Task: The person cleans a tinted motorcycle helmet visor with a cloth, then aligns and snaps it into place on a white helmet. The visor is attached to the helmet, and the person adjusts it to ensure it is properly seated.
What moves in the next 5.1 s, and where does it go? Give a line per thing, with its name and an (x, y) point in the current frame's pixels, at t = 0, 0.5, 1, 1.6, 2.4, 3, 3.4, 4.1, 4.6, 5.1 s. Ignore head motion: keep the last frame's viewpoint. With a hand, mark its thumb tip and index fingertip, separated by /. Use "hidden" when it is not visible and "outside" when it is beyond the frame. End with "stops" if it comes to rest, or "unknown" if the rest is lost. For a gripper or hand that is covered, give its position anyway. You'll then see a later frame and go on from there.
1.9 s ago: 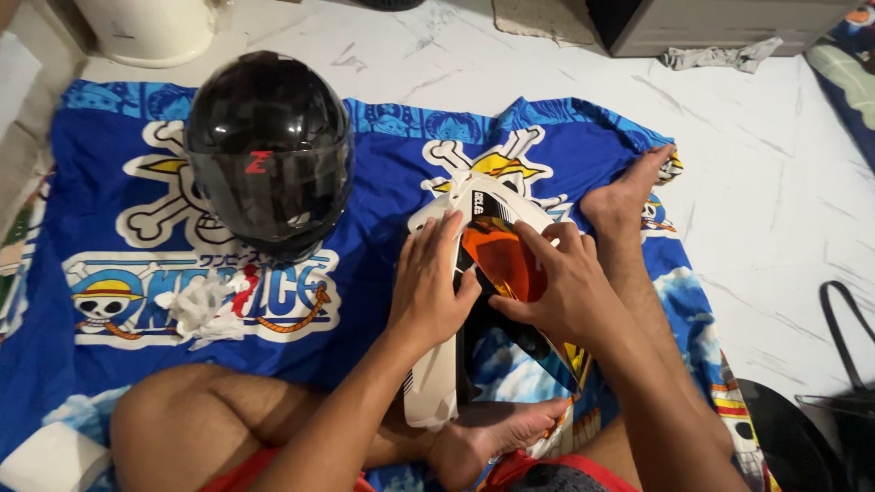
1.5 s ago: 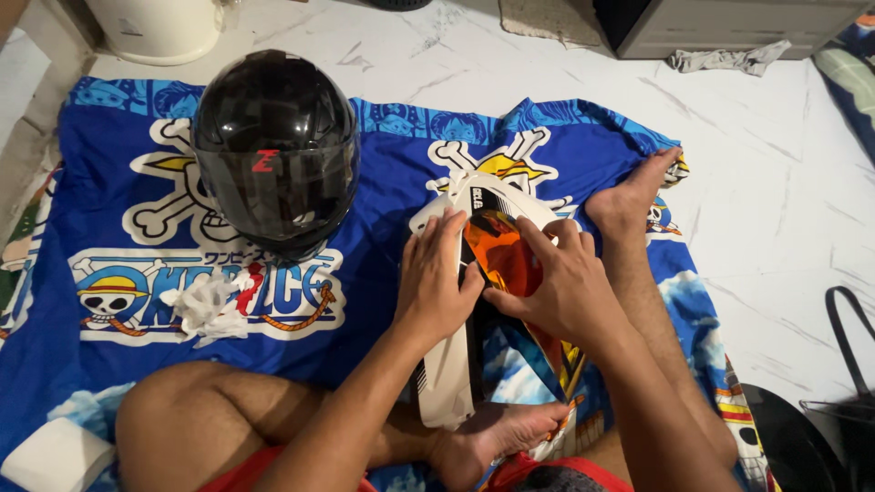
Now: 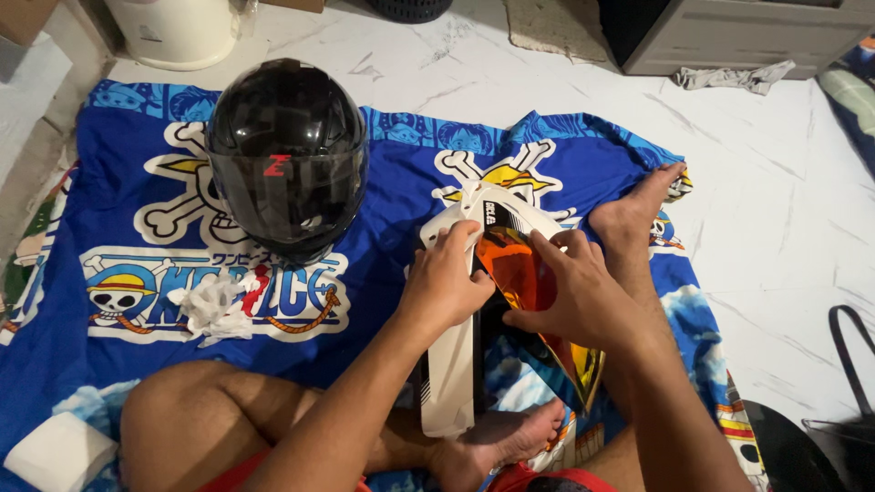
white motorcycle helmet: (492, 307) (493, 312) (489, 313) (503, 314) (465, 309) (462, 310) (473, 314) (478, 312) (516, 324) (581, 339)
orange mirrored tinted visor: (544, 312) (544, 314) (553, 315) (669, 342) (675, 395) (652, 393) (663, 398) (640, 396) (571, 383) (566, 384)
left hand: (480, 276)/(471, 223) (476, 274)/(478, 232) (487, 275)/(493, 233) (480, 291)/(468, 233) (409, 263)/(405, 211) (419, 269)/(414, 216) (444, 270)/(439, 215) (439, 269)/(432, 216) (500, 257)/(490, 200) (543, 261)/(551, 235)
right hand: (511, 326)/(530, 231) (505, 319)/(523, 235) (514, 321)/(548, 231) (689, 301)/(729, 217) (754, 292)/(626, 238) (715, 309)/(585, 238) (718, 307)/(583, 253) (708, 297)/(596, 242) (701, 171)/(666, 144) (702, 169)/(666, 150)

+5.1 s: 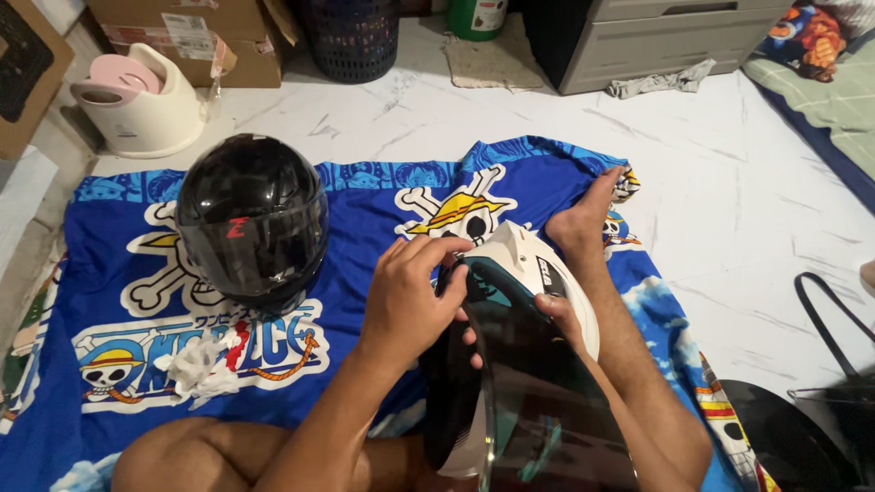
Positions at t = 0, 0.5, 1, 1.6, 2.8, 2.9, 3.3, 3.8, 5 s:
white motorcycle helmet: (509, 335) (510, 336) (509, 333) (423, 340) (358, 340) (356, 340) (357, 335) (362, 330) (372, 332)
orange mirrored tinted visor: (540, 385) (532, 382) (531, 374) (579, 379) (422, 342) (415, 339) (405, 319) (405, 314) (414, 319)
left hand: (465, 270)/(467, 246) (473, 291)/(461, 226) (465, 304)/(470, 308) (364, 320)/(376, 314) (334, 297)/(315, 259) (332, 295)/(315, 253) (341, 293)/(315, 249) (348, 297)/(323, 255) (361, 302)/(337, 257)
right hand: (619, 164)/(587, 152) (588, 166)/(598, 152) (621, 158)/(582, 142) (589, 263)/(578, 158) (374, 340)/(370, 237) (370, 336)/(365, 234) (369, 322)/(365, 221) (375, 324)/(368, 221) (384, 334)/(393, 228)

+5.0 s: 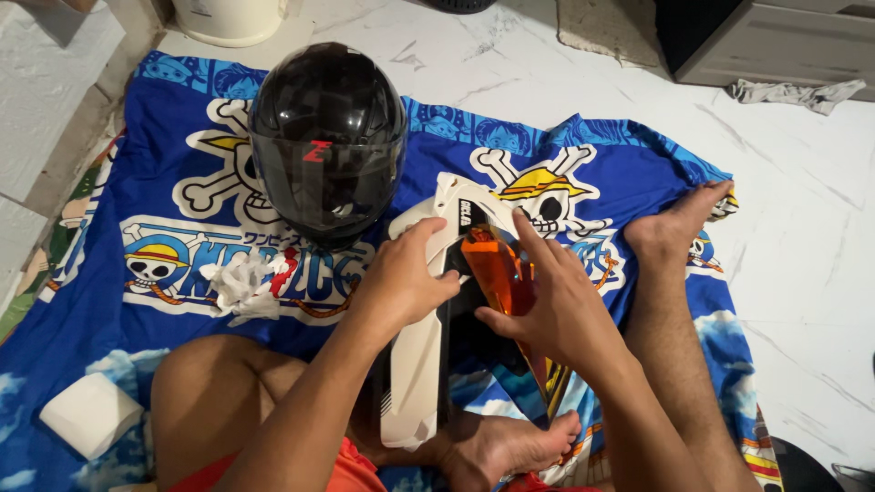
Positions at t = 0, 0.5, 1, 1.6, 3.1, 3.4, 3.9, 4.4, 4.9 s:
white motorcycle helmet: (458, 310) (448, 310) (447, 314) (456, 317) (477, 329) (478, 332) (476, 336) (480, 338) (487, 343)
orange mirrored tinted visor: (520, 314) (503, 309) (502, 315) (512, 321) (540, 340) (540, 344) (538, 349) (543, 354) (548, 359)
left hand: (455, 276)/(437, 220) (443, 274)/(428, 220) (439, 270)/(440, 221) (451, 269)/(456, 228) (475, 279)/(484, 253) (479, 279)/(489, 252) (479, 277)/(492, 258) (483, 284)/(489, 244) (478, 296)/(460, 255)
right hand: (481, 320)/(521, 209) (464, 314)/(489, 198) (461, 318)/(485, 208) (469, 323)/(507, 222) (486, 315)/(523, 250) (488, 324)/(528, 254) (490, 323)/(512, 274) (496, 324)/(514, 278) (494, 339)/(522, 262)

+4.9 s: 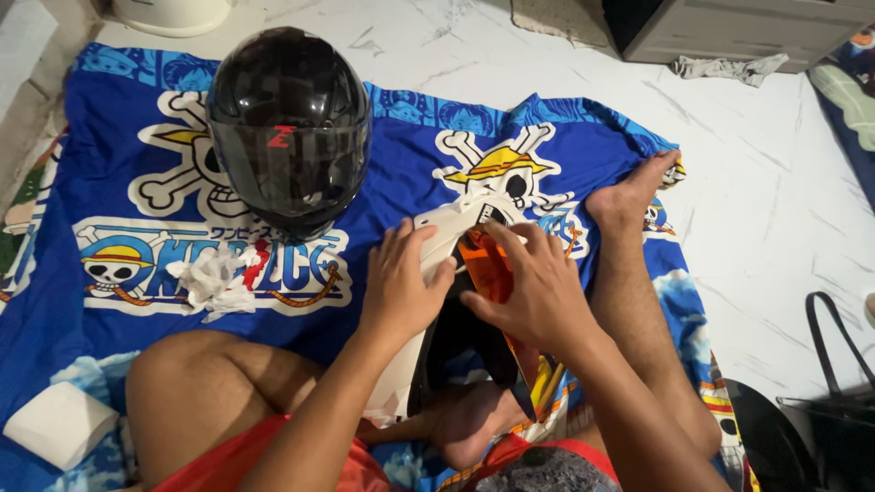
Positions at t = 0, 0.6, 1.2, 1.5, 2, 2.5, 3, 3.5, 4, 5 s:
white motorcycle helmet: (462, 307) (460, 308) (459, 307) (463, 310) (465, 309) (467, 309) (460, 308) (456, 301) (488, 293) (462, 292)
orange mirrored tinted visor: (520, 314) (526, 310) (520, 311) (525, 319) (517, 316) (513, 316) (517, 313) (465, 276) (484, 271) (434, 260)
left hand: (451, 264)/(431, 226) (454, 311)/(413, 226) (461, 275)/(426, 216) (438, 256)/(383, 215) (453, 312)/(422, 226) (451, 315)/(421, 226) (446, 306)/(405, 220) (374, 302)/(382, 265) (408, 299)/(436, 291) (459, 300)/(468, 190)
right hand: (468, 301)/(489, 226) (487, 319)/(519, 234) (482, 323)/(518, 232) (499, 343)/(540, 252) (488, 332)/(533, 253) (484, 348)/(532, 244) (518, 324)/(566, 220) (671, 184)/(627, 163) (613, 311)/(556, 280) (552, 281)/(513, 277)

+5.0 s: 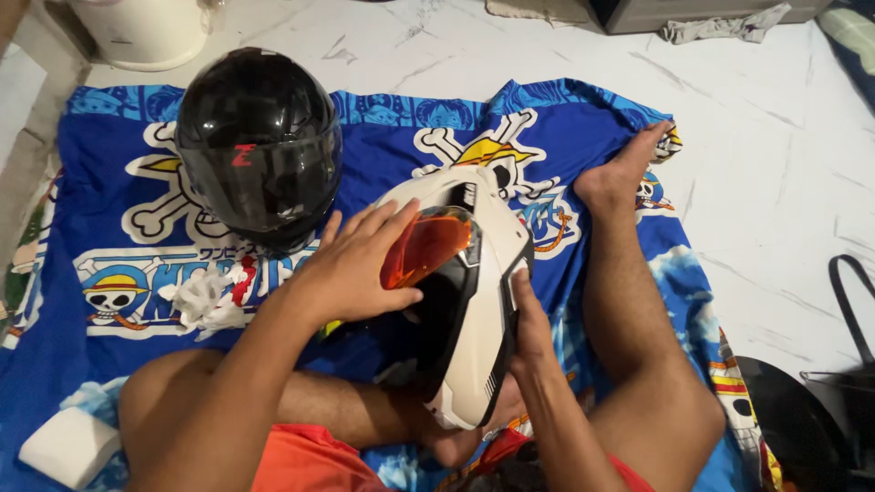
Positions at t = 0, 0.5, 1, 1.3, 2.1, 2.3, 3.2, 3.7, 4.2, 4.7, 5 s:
orange mirrored tinted visor: (390, 267) (392, 277) (385, 291) (392, 283) (401, 277) (403, 280) (402, 291) (399, 297) (396, 300) (398, 306) (404, 303)
left hand: (418, 303)/(417, 195) (411, 314)/(400, 210) (412, 328)/(399, 226) (421, 323)/(415, 220) (420, 316)/(424, 211) (422, 319)/(425, 207) (434, 322)/(448, 222) (440, 292)/(455, 227) (441, 292)/(450, 233) (442, 298)/(452, 234) (444, 303)/(450, 215)
right hand: (524, 276)/(488, 275) (501, 275)/(563, 226) (451, 275)/(488, 229) (461, 270)/(498, 225) (469, 268)/(493, 220) (469, 267)/(489, 232) (467, 271)/(482, 232) (460, 271)/(479, 239) (459, 273)/(477, 246) (459, 273)/(480, 244) (462, 281)/(482, 254)

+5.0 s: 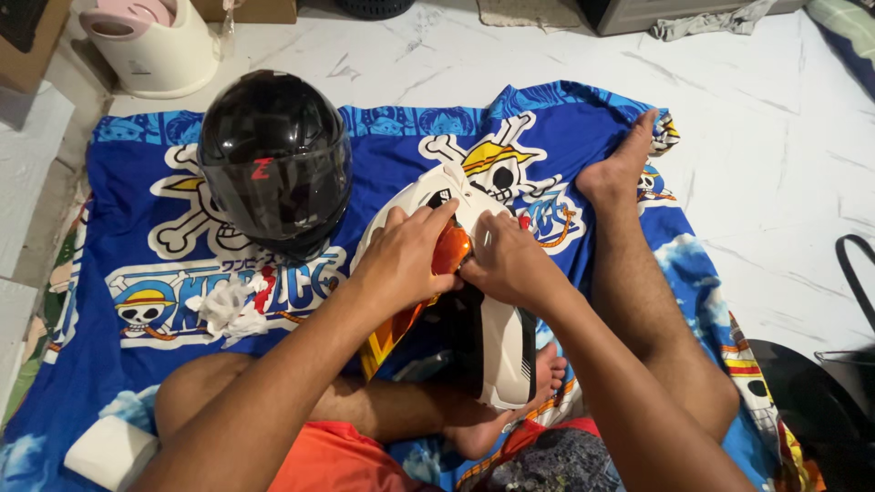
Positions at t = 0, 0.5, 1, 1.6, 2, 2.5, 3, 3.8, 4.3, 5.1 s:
white motorcycle helmet: (448, 283) (449, 284) (453, 280) (472, 282) (490, 283) (460, 205) (448, 155) (456, 158) stops
orange mirrored tinted visor: (410, 291) (407, 289) (412, 281) (448, 279) (477, 280) (461, 204) (447, 148) (458, 155) (455, 164) (459, 196)
left hand: (449, 288)/(450, 203) (429, 315)/(426, 215) (432, 325)/(397, 224) (467, 348)/(415, 226) (373, 278)/(331, 246) (386, 213)/(428, 220) (375, 154)/(402, 149) (398, 197)/(410, 199) (404, 190)/(408, 194) (415, 220)/(422, 228)
right hand: (466, 267)/(483, 241) (453, 311)/(486, 214) (469, 299)/(503, 210) (501, 296)/(573, 245) (546, 287)/(574, 252) (531, 220)/(508, 217) (498, 166)/(469, 173) (508, 199)/(497, 204) (504, 201)/(495, 207) (501, 222)/(494, 230)

